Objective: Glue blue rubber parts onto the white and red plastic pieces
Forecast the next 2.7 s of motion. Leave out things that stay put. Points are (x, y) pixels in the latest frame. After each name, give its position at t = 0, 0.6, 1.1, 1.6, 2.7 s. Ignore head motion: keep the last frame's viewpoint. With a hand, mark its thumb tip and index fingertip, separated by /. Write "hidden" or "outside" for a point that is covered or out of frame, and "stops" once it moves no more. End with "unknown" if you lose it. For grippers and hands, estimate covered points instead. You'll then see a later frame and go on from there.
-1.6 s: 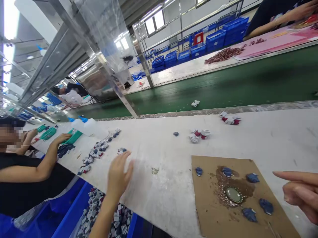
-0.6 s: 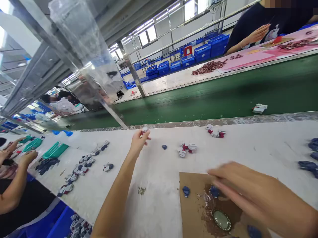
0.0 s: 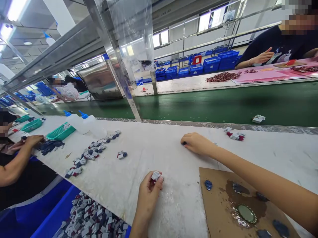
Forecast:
small blue rubber part: (184, 143) (190, 159) (188, 155) stops
white and red plastic piece: (156, 177) (158, 176) (161, 175) hidden (166, 178)
right hand: (180, 146)/(182, 145) (190, 159)/(187, 155) (216, 128)/(214, 130) outside outside/(314, 197)

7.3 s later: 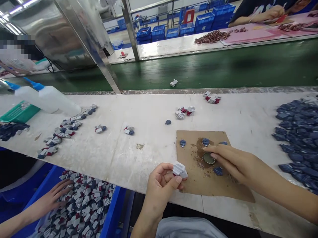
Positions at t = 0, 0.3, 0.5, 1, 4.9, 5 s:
white and red plastic piece: (179, 170) (183, 169) (184, 169) (191, 174) (113, 149) (113, 149)
white and red plastic piece: (174, 83) (174, 83) (174, 83) (174, 83) (176, 160) (181, 160)
blue rubber part: (211, 157) (208, 157) (207, 157) (207, 176) (117, 149) (117, 149)
left hand: (185, 173)/(177, 171) (188, 174)/(182, 171) (188, 174)/(182, 170) (198, 179)/(188, 174) (183, 160)/(178, 150) (186, 161)/(180, 151)
right hand: (214, 157)/(203, 152) (210, 158)/(218, 163) (208, 158)/(217, 163) (207, 178)/(215, 184) unknown

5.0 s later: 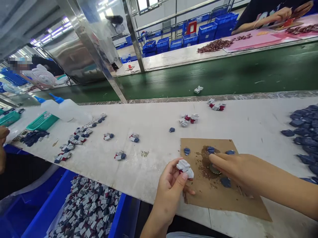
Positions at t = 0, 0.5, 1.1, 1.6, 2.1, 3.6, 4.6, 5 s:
white and red plastic piece: (185, 169) (186, 168) (197, 175) (194, 171) (210, 169) (150, 147) stops
white and red plastic piece: (199, 89) (199, 89) (199, 89) (199, 89) (199, 89) (142, 106) (185, 180) (203, 194)
blue rubber part: hidden hidden (207, 175) (204, 177) (215, 185) (149, 152) stops
blue rubber part: hidden hidden hidden hidden hidden (288, 129) (215, 173) (216, 188)
left hand: (189, 170)/(184, 160) (192, 171)/(184, 163) (205, 180)/(194, 169) (202, 178)/(196, 170) (199, 167)/(208, 155) (144, 101)/(148, 101) (191, 182)/(182, 171) (211, 196)/(200, 185)
right hand: (224, 166)/(217, 171) (215, 169)/(220, 176) (205, 173)/(213, 180) (199, 175)/(206, 181) (216, 134)/(189, 147) (287, 127)/(284, 132) (216, 170)/(214, 173) (217, 190)/(218, 197)

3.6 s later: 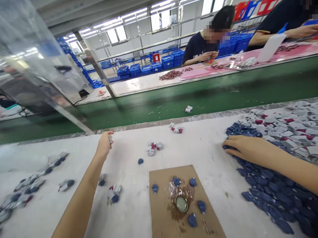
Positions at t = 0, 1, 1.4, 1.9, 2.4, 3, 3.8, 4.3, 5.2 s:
white and red plastic piece: (110, 139) (148, 233) outside (139, 225) hidden hidden (115, 170) stops
white and red plastic piece: (189, 109) (189, 109) (189, 109) (189, 109) (152, 114) (127, 146) (128, 227) (147, 222) (158, 232)
blue rubber part: (227, 147) (181, 207) (177, 236) (150, 216) hidden hidden (116, 165) stops
blue rubber part: hidden hidden hidden hidden hidden (216, 143) (215, 169) (197, 188) (185, 212)
left hand: (110, 135)/(115, 134) outside/(144, 227) outside (140, 233)/(138, 208) (150, 116)/(148, 112) (132, 149)/(132, 142) (126, 222)/(133, 217) (142, 221)/(150, 214) outside/(154, 226)
right hand: (225, 145)/(226, 149) (175, 216)/(177, 215) outside (152, 232)/(150, 221) unknown

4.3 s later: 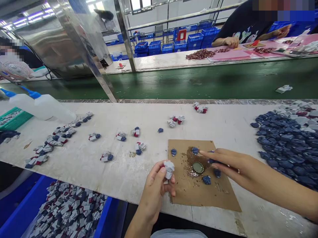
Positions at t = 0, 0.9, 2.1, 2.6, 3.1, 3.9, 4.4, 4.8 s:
white and red plastic piece: (168, 169) (178, 176) (177, 180) (141, 152) stops
white and red plastic piece: (284, 89) (284, 89) (284, 89) (284, 89) (223, 82) (190, 138) (134, 179) (103, 188)
blue rubber part: (212, 161) (199, 174) (189, 184) (147, 152) stops
blue rubber part: hidden hidden hidden hidden hidden (219, 146) (212, 153) (207, 158)
left hand: (168, 165)/(171, 165) (186, 180)/(177, 171) (186, 188)/(177, 179) (141, 149)/(144, 132) (219, 89)/(215, 86) (180, 137)/(177, 132) (134, 183)/(134, 173) (99, 181)/(106, 175)
right hand: (214, 163)/(200, 155) (194, 173)/(198, 176) (184, 178)/(185, 181) unknown

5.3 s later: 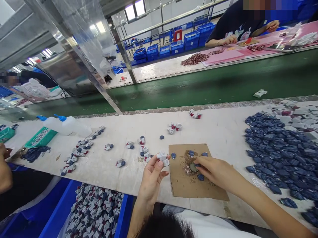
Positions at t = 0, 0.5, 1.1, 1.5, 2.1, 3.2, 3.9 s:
white and red plastic piece: (162, 159) (177, 160) (184, 163) (188, 167) (181, 168) (182, 166) (148, 149)
blue rubber part: (197, 165) (192, 162) (193, 165) (196, 167) (190, 172) (185, 172) (150, 151)
left hand: (164, 160)/(164, 155) (183, 164)/(176, 156) (189, 170)/(181, 159) (192, 173)/(186, 161) (184, 170)/(186, 164) (182, 163)/(189, 168) (150, 152)/(150, 146)
right hand: (200, 165)/(196, 168) (191, 162)/(190, 162) (194, 164)/(192, 168) (196, 167)/(197, 173) (188, 172)/(189, 176) (183, 146)/(174, 162) (224, 146)/(219, 146)

